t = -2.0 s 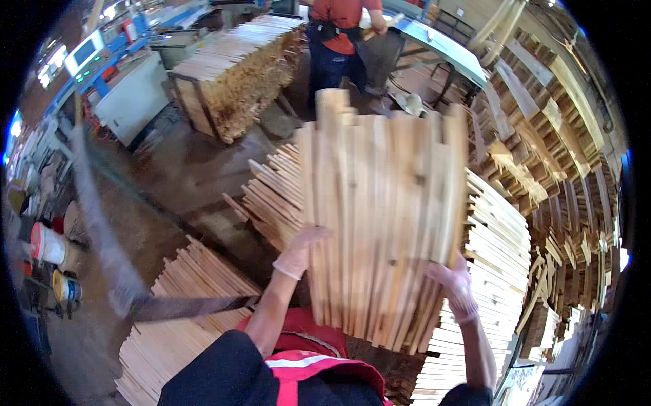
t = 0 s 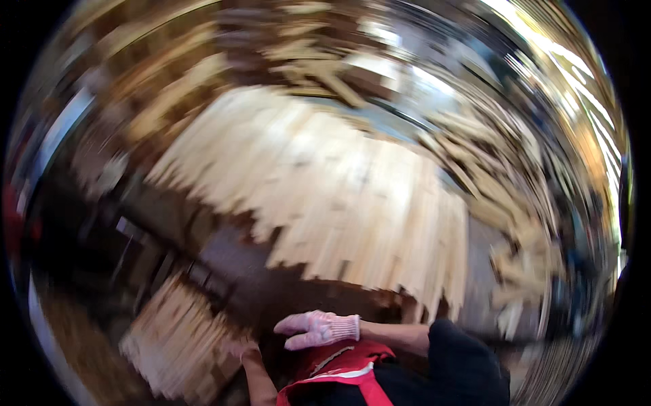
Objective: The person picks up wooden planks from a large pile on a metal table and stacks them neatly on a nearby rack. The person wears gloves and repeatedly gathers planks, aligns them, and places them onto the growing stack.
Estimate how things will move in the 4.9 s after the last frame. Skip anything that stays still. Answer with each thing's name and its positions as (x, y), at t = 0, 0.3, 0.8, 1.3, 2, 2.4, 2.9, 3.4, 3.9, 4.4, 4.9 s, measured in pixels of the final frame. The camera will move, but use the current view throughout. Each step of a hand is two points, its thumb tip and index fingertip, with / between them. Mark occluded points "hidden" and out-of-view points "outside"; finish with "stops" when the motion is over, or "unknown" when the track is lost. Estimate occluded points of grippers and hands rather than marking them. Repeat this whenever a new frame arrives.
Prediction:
bundle of wooden planks: hidden hidden hidden hidden hidden hidden hidden hidden hidden (521, 267) (499, 272)
wooden plank: hidden (522, 304) (511, 315) (514, 291) (517, 274) (523, 271) (532, 281) (544, 273) (527, 283) (517, 277) (528, 263)
wooden plank: hidden (514, 300) (514, 300) (514, 300) (514, 300) (514, 300) (518, 243) (496, 265) (500, 268) (513, 254) (491, 266)
wooden plank: hidden hidden hidden hidden (486, 297) (486, 297) (486, 297) (486, 297) (486, 296) (502, 275) (484, 278)
left hand: (230, 334)/(231, 327) (262, 330)/(261, 327) (389, 335)/(382, 338) (432, 331)/(430, 334) (424, 265)/(424, 248) (468, 269)/(471, 247) (494, 271)/(484, 260) (482, 302)/(474, 282) (482, 300)/(475, 293) (499, 266)/(492, 268) (480, 291)/(470, 285)
right hand: (290, 346)/(279, 328) (360, 347)/(346, 333) (480, 315)/(496, 324) (496, 293)/(512, 297) (504, 281)/(517, 279) (506, 287)/(518, 284) (502, 318)/(517, 308) (529, 277)/(523, 280) (483, 307)/(477, 302) (484, 289)/(484, 284) (490, 278)/(493, 275)

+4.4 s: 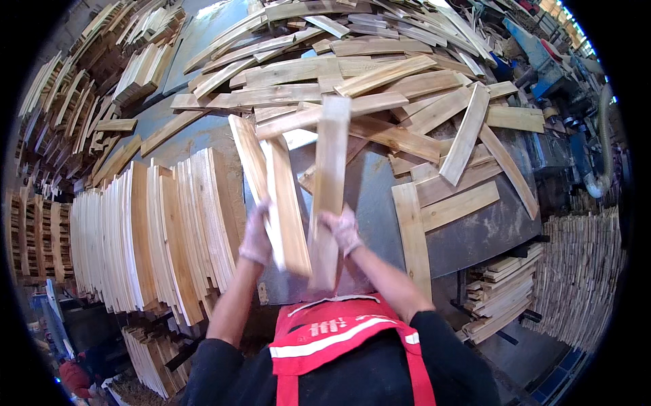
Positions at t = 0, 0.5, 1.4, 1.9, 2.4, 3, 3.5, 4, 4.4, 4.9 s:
bundle of wooden planks: (270, 198) (270, 206) (281, 212) (307, 214) (362, 207) (362, 207) (362, 207) (362, 207) (362, 207) (241, 252)
wooden plank: (328, 191) (311, 168) hidden hidden hidden hidden hidden hidden hidden hidden
wooden plank: (251, 178) (258, 202) hidden hidden hidden hidden hidden hidden hidden hidden
wooden plank: (412, 239) (412, 239) (345, 204) (344, 188) (439, 162) (518, 285) (521, 219) (518, 212) stops
wooden plank: (465, 134) (465, 134) (465, 134) (465, 134) (465, 134) (465, 134) (468, 150) (301, 176) (295, 211) (347, 189)
wooden plank: (381, 132) (381, 132) (381, 132) (381, 132) (381, 132) (381, 132) (381, 132) (381, 132) (336, 149) (352, 181)
left hand: (266, 197)/(278, 194) (277, 238)/(275, 226) (294, 226)/(255, 207) (311, 233)/(272, 213) (362, 177)/(366, 167) (432, 206)/(418, 178) (455, 183)/(436, 146) (317, 198)/(280, 196) (320, 239)/(287, 233) (273, 280)/(240, 283)
right hand: (320, 212)/(329, 199) (311, 197)/(326, 185) (339, 195)/(351, 186) (347, 183)/(347, 179) (423, 167)/(461, 153) (507, 287)/(508, 290) (509, 226)/(515, 224) (410, 176)/(405, 158) (365, 179)/(361, 147) (360, 214)/(357, 194)

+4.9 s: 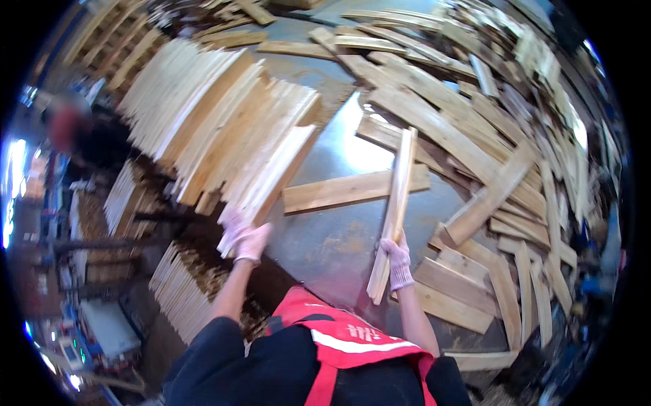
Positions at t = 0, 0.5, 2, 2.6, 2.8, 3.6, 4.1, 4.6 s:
bundle of wooden planks: (270, 188) (300, 199) (330, 211) (294, 205) (300, 207) (334, 214) (330, 237) (383, 264)
wooden plank: (390, 215) (409, 227) hidden hidden hidden hidden hidden hidden
wooden plank: (399, 213) (417, 233) hidden hidden hidden hidden hidden hidden
wooden plank: hidden (424, 229) (424, 229) (424, 229) (424, 229) (369, 204) (378, 232) (418, 273)
left hand: (273, 229)/(248, 208) (269, 258)/(265, 243) (300, 187)/(305, 193) (270, 191)/(271, 197) (281, 197)/(275, 196) (302, 214)/(313, 212) (322, 239)/(336, 237) (338, 262)/(343, 259)
right hand: (381, 242)/(394, 226) (385, 254)/(408, 242) (411, 273)/(424, 272) (489, 250)/(499, 274) (487, 249)/(499, 273) (347, 253)/(355, 239) (340, 286)/(357, 243) (367, 311)/(392, 288)

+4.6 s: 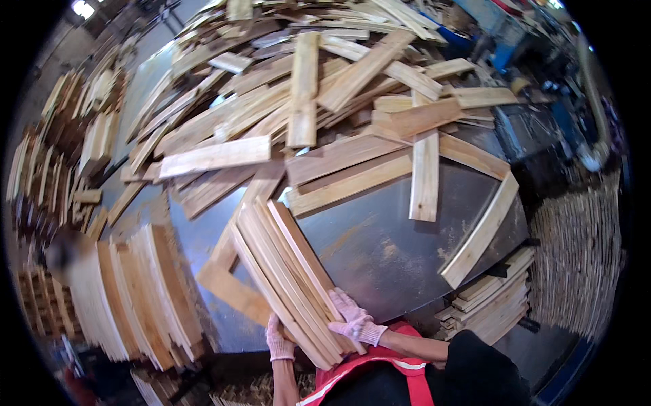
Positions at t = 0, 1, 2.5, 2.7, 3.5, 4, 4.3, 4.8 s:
bundle of wooden planks: (293, 284) (272, 268) (272, 268) (272, 268) (272, 268) (272, 268) (277, 264) (281, 256)
wooden plank: (303, 89) (303, 89) (242, 154) (195, 42) outside hidden hidden hidden
wooden plank: hidden (439, 115) (369, 155) (366, 147) (257, 108) (216, 279) (240, 272) hidden
wooden plank: hidden (333, 84) (333, 84) (333, 84) (333, 83) (359, 185) (326, 260) hidden
wooden plank: hidden hidden hidden hidden hidden (343, 126) (343, 126) (346, 154)
left hand: (268, 313)/(274, 306) (327, 177)/(320, 138) (239, 277)/(211, 249) (196, 112)/(181, 102) (242, 165)/(259, 156) (272, 330)/(261, 320) (268, 310)/(248, 299) (252, 218)/(225, 192)
right hand: (323, 325)/(323, 290) (428, 180)/(447, 149) (357, 220)/(393, 191) (344, 201)/(387, 181) (340, 111)/(361, 82) (385, 263)/(381, 218) (356, 314)/(351, 276) (351, 174)/(354, 142)

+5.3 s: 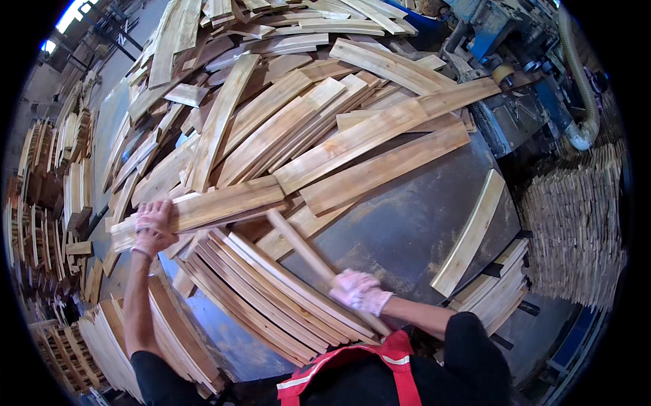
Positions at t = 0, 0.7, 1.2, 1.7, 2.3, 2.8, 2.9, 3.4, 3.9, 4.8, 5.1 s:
bundle of wooden planks: (275, 299) (275, 299) (274, 299) (271, 300) (266, 298) (267, 313) (263, 316) (259, 320) (229, 329) (293, 380) (294, 375)
wooden plank: (323, 269) (305, 288) hidden hidden hidden hidden hidden hidden hidden hidden hidden
wooden plank: (209, 206) (223, 318) (236, 314) hidden hidden hidden hidden hidden hidden hidden hidden
wooden plank: (387, 167) (327, 163) (296, 179) (293, 205) (296, 276) hidden hidden hidden hidden hidden hidden
wooden plank: hidden (162, 232) (162, 232) (167, 216) (147, 267) (244, 332) hidden hidden hidden hidden hidden
left hand: (172, 237)/(170, 208) (243, 360)/(242, 349) (259, 337)/(245, 332) (184, 216)/(163, 221) (142, 273)/(153, 262) (249, 351)/(250, 342) (234, 343)/(236, 337) (206, 337)/(216, 323) (180, 353)/(193, 330) (212, 383)/(229, 370) (219, 377)/(232, 365)
right hand: (337, 289)/(344, 285) (376, 169)/(368, 161) (291, 241)/(286, 219) (330, 180)/(329, 169) (336, 297)/(341, 287) (286, 290)/(289, 268) (279, 313)/(285, 280) (270, 303)/(277, 274) (255, 331)/(258, 298) (323, 341)/(315, 325) (307, 344)/(296, 326)

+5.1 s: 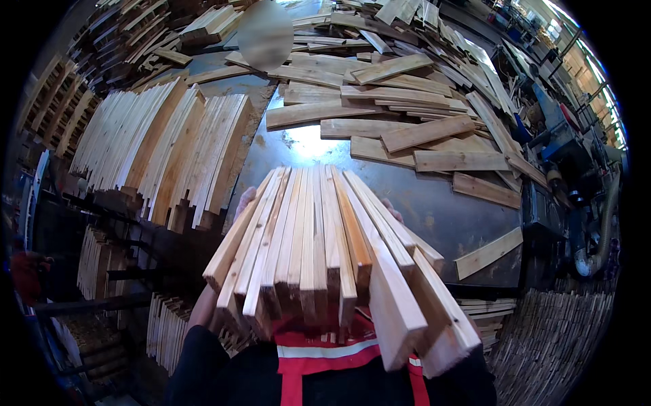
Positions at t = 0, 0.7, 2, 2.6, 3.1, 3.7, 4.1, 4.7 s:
bundle of wooden planks: (320, 249) (321, 213) (287, 209) (293, 213) (327, 204) (319, 201) (319, 201) (329, 193)
wooden plank: hidden (366, 235) (372, 171) (427, 232) (409, 201) (395, 198) (393, 192) (383, 203)
left hand: (255, 190)/(282, 189) (277, 222)/(276, 216) (260, 189)/(252, 182) (252, 201)/(240, 187) (282, 174)/(274, 164) (280, 180)/(272, 182) (276, 204)/(270, 204) (280, 206)/(275, 205)
right hand: (373, 214)/(372, 197) (369, 245)/(376, 235) (361, 207)/(352, 187) (449, 228)/(418, 221) (435, 198)/(398, 201) (394, 209)/(406, 199) (392, 210)/(408, 197) (393, 210)/(386, 214)

